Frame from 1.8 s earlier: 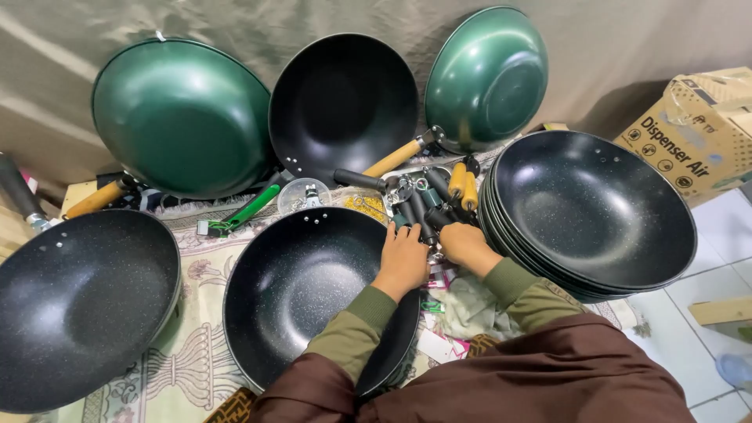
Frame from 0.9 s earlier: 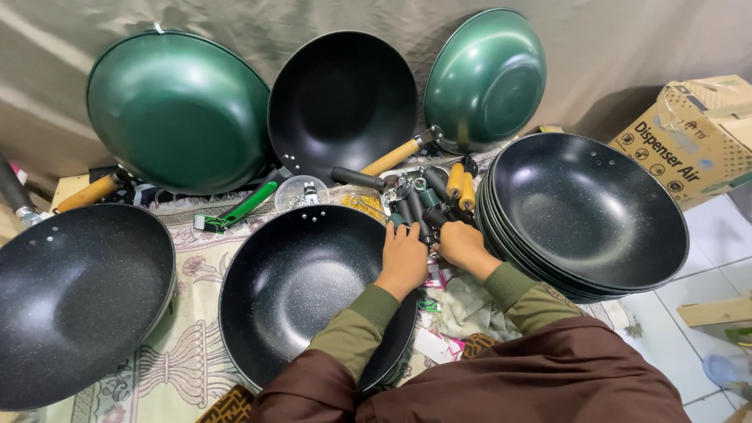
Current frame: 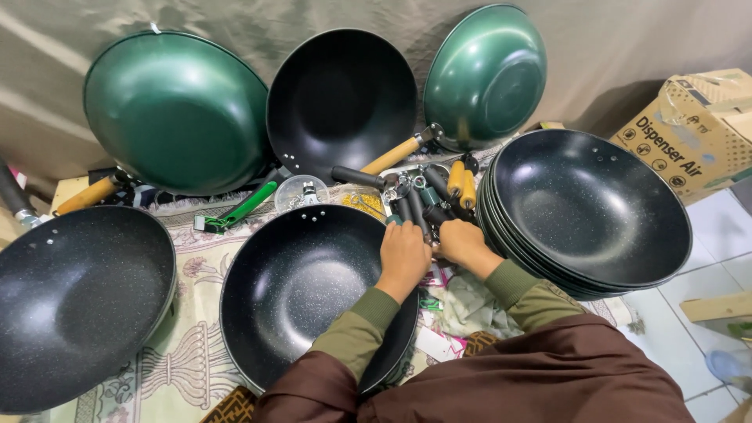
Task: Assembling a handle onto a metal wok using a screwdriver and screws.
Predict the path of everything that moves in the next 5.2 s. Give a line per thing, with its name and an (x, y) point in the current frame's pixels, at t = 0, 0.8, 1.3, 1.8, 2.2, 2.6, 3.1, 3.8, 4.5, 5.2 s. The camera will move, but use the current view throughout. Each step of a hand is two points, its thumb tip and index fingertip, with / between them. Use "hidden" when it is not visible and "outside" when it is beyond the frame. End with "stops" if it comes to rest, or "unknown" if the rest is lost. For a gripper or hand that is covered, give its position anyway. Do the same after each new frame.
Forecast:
screwdriver with red, white and starred grip: hidden hidden (457, 212) (433, 176) (333, 225) (320, 284) (310, 271) stops
left hand: (421, 244)/(416, 242) (422, 232)/(416, 234) (424, 220)/(414, 227) (417, 207)/(418, 206) (343, 219)/(333, 215) (321, 287)/(330, 273) (312, 273)/(315, 257) (307, 264)/(305, 252) (308, 270)/(304, 256) (310, 278)/(303, 258)
right hand: (436, 245)/(449, 244) (433, 261)/(453, 248) (442, 221)/(476, 214) (448, 181)/(464, 180) (359, 248)/(369, 244) (317, 299)/(319, 302) (306, 273)/(308, 276) (303, 267)/(307, 263) (304, 269)/(307, 270) (306, 271)/(307, 272)

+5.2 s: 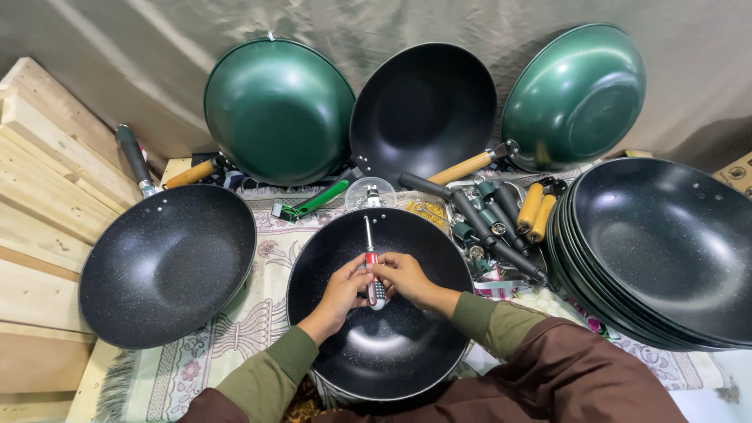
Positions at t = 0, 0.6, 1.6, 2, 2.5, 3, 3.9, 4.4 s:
left hand: (371, 274)/(365, 255) (380, 280)/(364, 265) (388, 289)/(368, 268) (386, 290)/(368, 265) (384, 288)/(364, 262) (386, 291)/(367, 265) (389, 298)/(372, 266) (389, 300)/(375, 263)

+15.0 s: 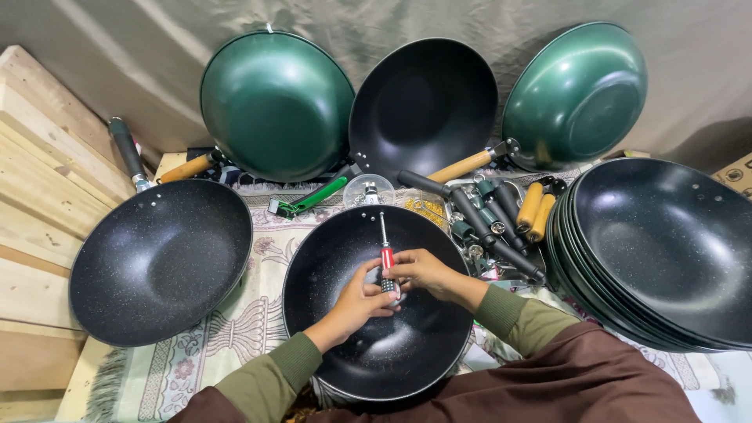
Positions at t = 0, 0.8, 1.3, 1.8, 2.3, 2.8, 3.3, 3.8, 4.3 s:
screwdriver with red, white and starred grip: (387, 258) (387, 258) (390, 258) (453, 222) (500, 228) (494, 235) hidden hidden hidden
left hand: (397, 295)/(381, 260) (395, 291)/(375, 256) (398, 298)/(376, 255) (464, 265)/(444, 222) (496, 263)/(487, 225) (494, 269)/(482, 230) (412, 219)/(378, 185) (423, 224)/(399, 199) (463, 263)/(459, 244)
right hand: (381, 274)/(382, 269) (380, 275)/(383, 266) (382, 278)/(384, 269) (444, 222)/(453, 228) (491, 231)/(512, 223) (494, 235)/(506, 233) (446, 244)/(444, 229) (457, 247)/(460, 255) (483, 222)/(481, 221)

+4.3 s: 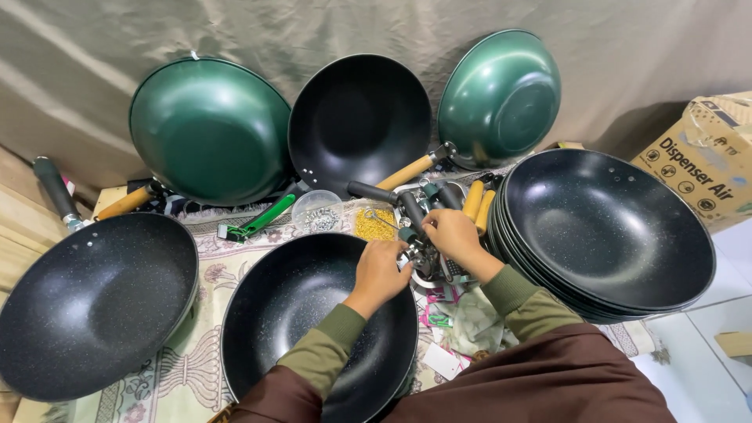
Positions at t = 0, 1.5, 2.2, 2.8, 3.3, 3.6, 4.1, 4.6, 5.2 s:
black speckled wok with bare metal handle socket: (320, 329) (319, 327) (319, 327) (319, 327) (319, 328) (318, 328) (307, 337) (298, 336) (298, 335)
black cylindrical wok handle: (414, 213) (407, 200) (387, 179) (395, 191) (409, 193) (408, 195) (404, 195) (376, 187) (379, 200)
left hand: (412, 267)/(406, 249) (418, 197)/(403, 194) (396, 199)/(389, 184) (393, 212)/(387, 184) (399, 247)/(399, 223) (412, 275)/(400, 229) (382, 254)/(367, 230) (364, 245)/(361, 226) (369, 243)/(357, 235)
right hand: (426, 226)/(425, 225) (404, 206)/(413, 212) (387, 204)/(391, 184) (382, 214)/(386, 195) (407, 192)/(424, 171) (406, 195)/(424, 172) (395, 199)/(429, 167) (369, 197)/(392, 154) (374, 205)/(401, 171)

